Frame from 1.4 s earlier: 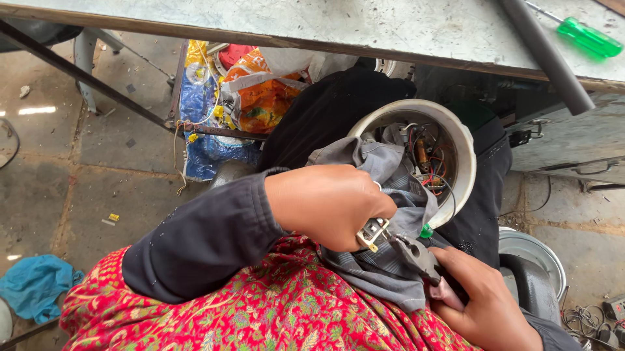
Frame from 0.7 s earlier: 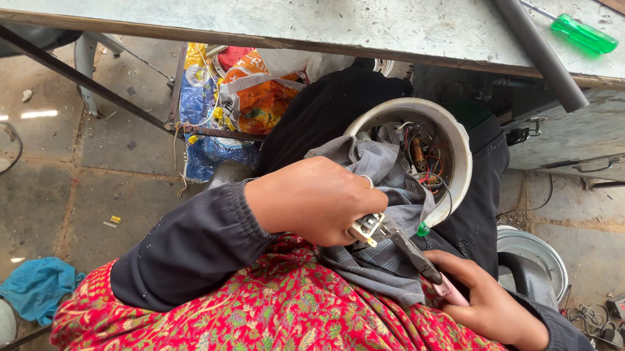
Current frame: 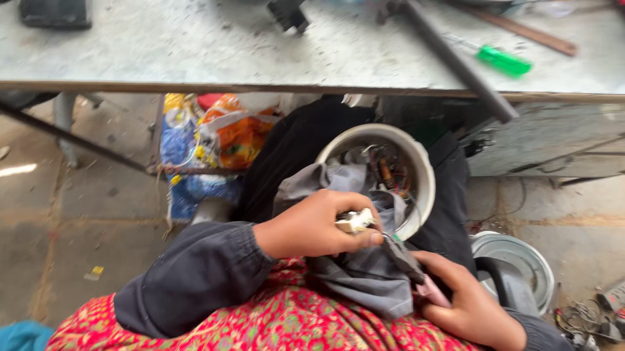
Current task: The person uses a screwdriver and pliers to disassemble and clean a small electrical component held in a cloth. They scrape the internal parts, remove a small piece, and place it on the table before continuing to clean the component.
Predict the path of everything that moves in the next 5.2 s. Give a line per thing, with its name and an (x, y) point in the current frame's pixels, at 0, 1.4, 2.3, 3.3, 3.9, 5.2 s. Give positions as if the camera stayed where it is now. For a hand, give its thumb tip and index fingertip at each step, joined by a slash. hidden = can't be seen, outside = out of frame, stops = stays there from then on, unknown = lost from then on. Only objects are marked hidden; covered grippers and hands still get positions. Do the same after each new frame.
small white rotary switch: (355, 221) (293, 142) (208, 47) (237, 40) (412, 183) (352, 219)
pink-handled pliers: (416, 275) (402, 197) stops
left hand: (378, 242)/(374, 227) (319, 142)/(316, 127) (222, 44)/(218, 21) (248, 42)/(238, 29) (423, 188)/(420, 171) (350, 227)/(364, 213)
right hand: (421, 303)/(404, 258) (453, 176)/(458, 164) outside (530, 150)/(531, 144) (445, 192)/(441, 174) (364, 68)/(347, 82)

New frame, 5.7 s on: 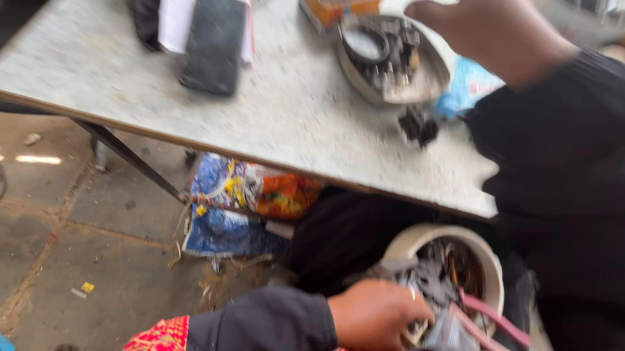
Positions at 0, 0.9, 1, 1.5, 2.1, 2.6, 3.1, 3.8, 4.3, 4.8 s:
small white rotary switch: (415, 331) (438, 320) (440, 320) (457, 334) outside (462, 350) (463, 350) outside outside outside
left hand: (405, 337)/(428, 319) (458, 345)/(453, 330) (455, 331)/(456, 331) outside/(473, 321) outside/(489, 342) outside/(485, 342) outside/(482, 347) outside/(492, 350) outside outside/(485, 344)
right hand: (432, 26)/(422, 12) (477, 339)/(486, 311) (476, 343)/(483, 307) (480, 344)/(486, 307) outside/(492, 343) outside outside outside/(490, 344) outside outside

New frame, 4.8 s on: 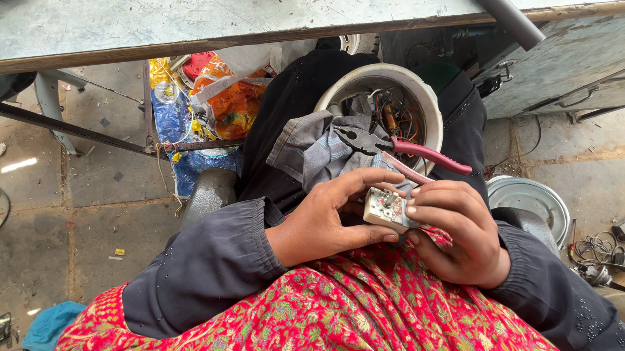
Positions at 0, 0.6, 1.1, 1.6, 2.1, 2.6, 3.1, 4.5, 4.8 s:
small white rotary switch: (387, 210) (385, 212) (385, 210) (389, 218) (391, 217) (385, 212) (388, 205) (345, 9) (347, 8)
dark claw hammer: (508, 18) (508, 18) (508, 18) (508, 18) (508, 18) (508, 18) (508, 18) outside outside
left hand: (389, 240)/(400, 182) (391, 242)/(399, 188) (385, 233)/(401, 183) (379, 235)/(405, 190) (382, 238)/(393, 194) (386, 242)/(394, 187) (386, 234)/(393, 192) (349, 26)/outside (346, 28)/outside
right hand: (407, 227)/(414, 209) (408, 233)/(408, 209) (394, 237)/(408, 202) (389, 239)/(403, 221) (403, 235)/(411, 207) (396, 223)/(390, 200) (404, 222)/(400, 212) (458, 32)/outside (461, 20)/outside

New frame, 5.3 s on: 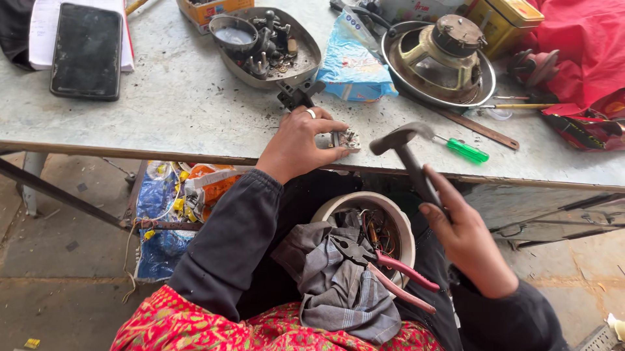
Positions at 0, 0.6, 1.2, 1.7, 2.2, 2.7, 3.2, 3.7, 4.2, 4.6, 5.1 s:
small white rotary switch: (345, 140) (343, 140) (342, 146) (343, 141) (339, 139) (340, 143) (344, 143) (363, 164) (400, 260) (376, 293) (365, 299)
dark claw hammer: (418, 175) (441, 155) (412, 165) (473, 143) (389, 160) (413, 165) (422, 136) (426, 145) (455, 179) stops
left hand: (347, 154)/(345, 130) (342, 154)/(342, 131) (341, 157)/(340, 132) (341, 158)/(340, 132) (344, 156)/(339, 131) (340, 157)/(338, 131) (344, 158)/(342, 131) (362, 183)/(373, 148) (397, 281)/(412, 227) (370, 310)/(389, 269) (371, 326)/(385, 278)
right hand: (430, 205)/(437, 164) (427, 195)/(433, 152) (421, 201)/(422, 159) (443, 190)/(454, 152) (401, 192)/(409, 152) (412, 203)/(421, 163) (425, 163)/(422, 128) (415, 187)/(420, 154) (410, 278)/(420, 256) (395, 302)/(404, 274) (394, 293)/(387, 286)

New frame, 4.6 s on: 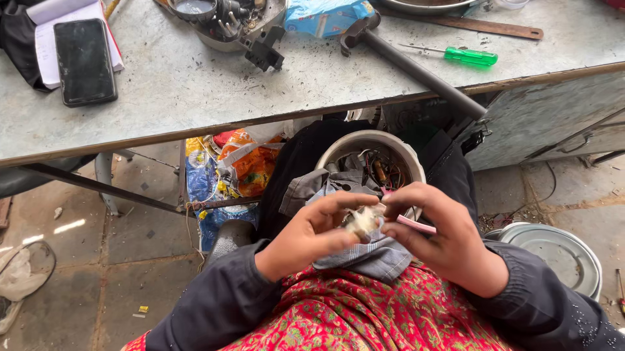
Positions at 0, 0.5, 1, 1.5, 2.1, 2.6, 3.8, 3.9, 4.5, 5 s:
small white rotary switch: (363, 222) (357, 231) (368, 234) (363, 230) (365, 235) (367, 236) (346, 228) (344, 229) (326, 211) (323, 205)
pink-handled pliers: (393, 210) (393, 210) (393, 210) (393, 210) (393, 210) (393, 210) (393, 210) (393, 210) (380, 196) (421, 196)
left hand: (356, 238)/(375, 198) (362, 253)/(368, 206) (364, 250)/(382, 216) (360, 250)/(376, 220) (354, 237)/(378, 214) (361, 251)/(379, 216) (335, 211)/(368, 205) (337, 213)/(366, 205) (318, 188)/(347, 189) (307, 181)/(340, 177)
right hand: (387, 229)/(388, 199) (388, 222)/(383, 218) (397, 223)/(394, 225) (388, 242)/(384, 212) (384, 230)/(378, 215) (387, 241)/(385, 225) (384, 239)/(378, 220) (390, 230)/(383, 211) (396, 205)/(390, 183) (440, 208)/(434, 191)

